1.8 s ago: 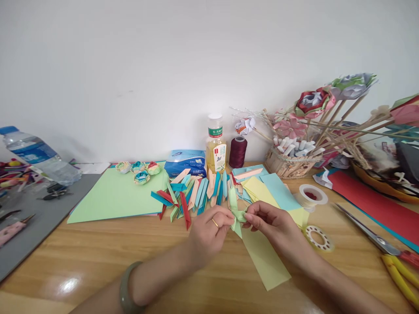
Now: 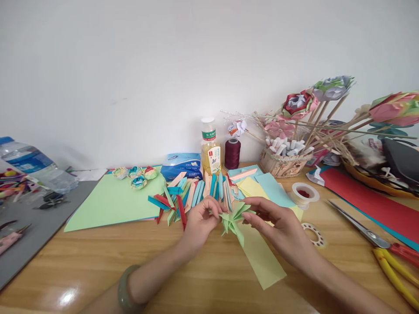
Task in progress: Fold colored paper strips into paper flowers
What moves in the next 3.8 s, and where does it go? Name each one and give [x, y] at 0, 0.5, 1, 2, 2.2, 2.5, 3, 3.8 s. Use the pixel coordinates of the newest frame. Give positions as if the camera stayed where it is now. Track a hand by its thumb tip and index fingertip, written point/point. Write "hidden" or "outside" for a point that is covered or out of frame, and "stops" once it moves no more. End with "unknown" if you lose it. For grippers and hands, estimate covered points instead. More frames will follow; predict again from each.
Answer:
light green folded paper flower: [232, 219] [235, 224] [233, 222] [234, 224] [235, 228] [235, 229] [234, 228] [233, 236]
pale yellow paper strip: [261, 256] [261, 256] [248, 246] [244, 245] stops
left hand: [222, 217]/[217, 219] [235, 224]/[232, 215] [233, 226]/[233, 219] [233, 227]/[231, 222] [234, 230]/[233, 229] [235, 229]/[234, 228] [239, 232]/[227, 232] [236, 226]/[228, 224]
right hand: [244, 213]/[239, 204] [242, 220]/[234, 214] [244, 222]/[230, 213] [244, 227]/[239, 228] [245, 235]/[235, 234] [244, 236]/[233, 234] [240, 230]/[238, 230] [235, 228]/[236, 228]

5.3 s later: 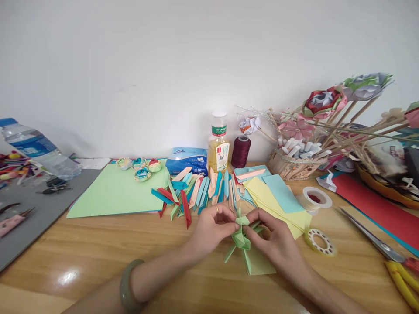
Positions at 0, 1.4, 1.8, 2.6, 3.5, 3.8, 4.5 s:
light green folded paper flower: [241, 235] [239, 214] [240, 218] [240, 217] [241, 221] [239, 225] [243, 228]
left hand: [241, 226]/[235, 223] [231, 215]/[230, 216] [231, 222]/[233, 224] [231, 212]/[226, 217] [237, 219]/[227, 215] [232, 210]/[230, 215] [246, 231]/[238, 220]
right hand: [243, 224]/[245, 227] [258, 213]/[255, 218] [246, 216]/[249, 228] [250, 214]/[255, 231] [248, 224]/[252, 225] [246, 231]/[247, 228] [249, 226]/[246, 222]

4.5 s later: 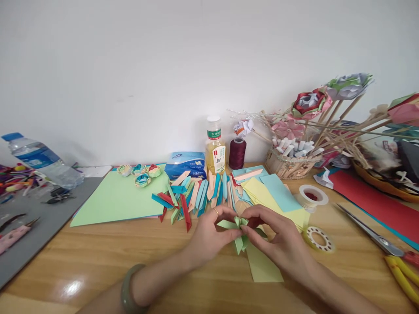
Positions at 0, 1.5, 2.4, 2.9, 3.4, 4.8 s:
light green folded paper flower: [240, 229] [239, 230] [237, 230] [237, 231] [241, 238] [240, 234]
left hand: [244, 231]/[236, 220] [239, 229]/[237, 224] [240, 231]/[235, 225] [239, 230]/[235, 232] [240, 233]/[235, 227] [237, 235]/[240, 231]
right hand: [246, 226]/[243, 222] [252, 228]/[246, 235] [244, 227]/[243, 232] [246, 229]/[240, 233] [242, 225]/[245, 230] [245, 234]/[247, 233]

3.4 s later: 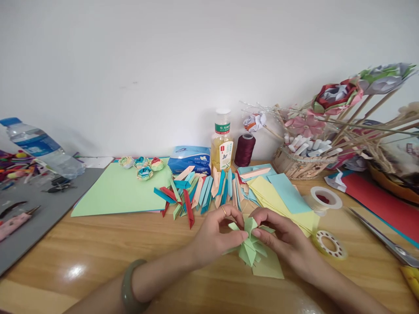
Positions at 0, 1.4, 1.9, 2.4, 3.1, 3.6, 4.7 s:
left hand: [248, 235]/[243, 229] [245, 237]/[249, 234] [245, 236]/[250, 234] [243, 239]/[247, 239] [246, 234]/[242, 231] [245, 238]/[241, 231] [244, 232]/[238, 226]
right hand: [251, 227]/[254, 233] [253, 236]/[256, 236] [253, 236]/[255, 236] [251, 239]/[255, 240] [253, 242]/[251, 242] [248, 236]/[250, 240] [244, 228]/[248, 232]

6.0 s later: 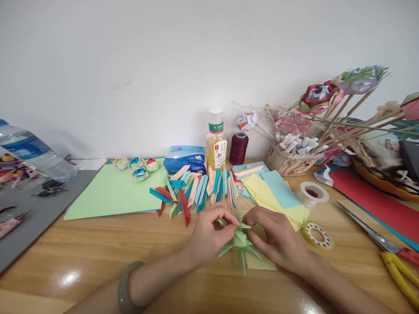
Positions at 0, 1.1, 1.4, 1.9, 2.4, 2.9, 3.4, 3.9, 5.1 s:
light green folded paper flower: [240, 237] [237, 213] [238, 211] [241, 210] [242, 212] [240, 211] [241, 215] [240, 217] [242, 222]
left hand: [234, 226]/[239, 228] [227, 216]/[232, 221] [228, 216]/[230, 222] [227, 215]/[227, 221] [227, 212]/[224, 219] [227, 206]/[218, 215] [239, 230]/[228, 217] [242, 226]/[229, 216] [241, 229]/[242, 223]
right hand: [249, 227]/[247, 230] [245, 216]/[248, 228] [249, 212]/[251, 225] [253, 211]/[255, 224] [256, 213]/[257, 226] [260, 217]/[257, 191] [248, 217]/[242, 204] [248, 221]/[242, 217] [250, 226]/[244, 222]

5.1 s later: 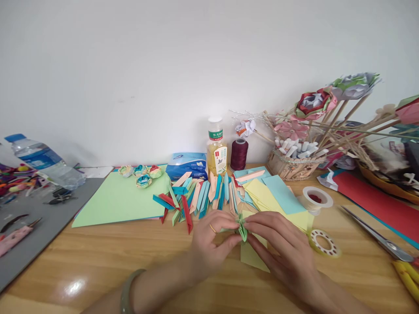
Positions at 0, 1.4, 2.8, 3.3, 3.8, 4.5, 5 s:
light green folded paper flower: [242, 229] [243, 234] [243, 234] [240, 238] [241, 244] [239, 240] [239, 240]
left hand: [241, 236]/[242, 230] [244, 239]/[244, 238] [242, 237]/[242, 237] [243, 239]/[240, 237] [243, 233]/[236, 232] [242, 231]/[232, 227] [238, 231]/[233, 228]
right hand: [251, 233]/[244, 229] [254, 240]/[248, 247] [255, 240]/[248, 248] [247, 235]/[250, 242] [241, 236]/[245, 236] [240, 228]/[248, 233] [245, 228]/[247, 234]

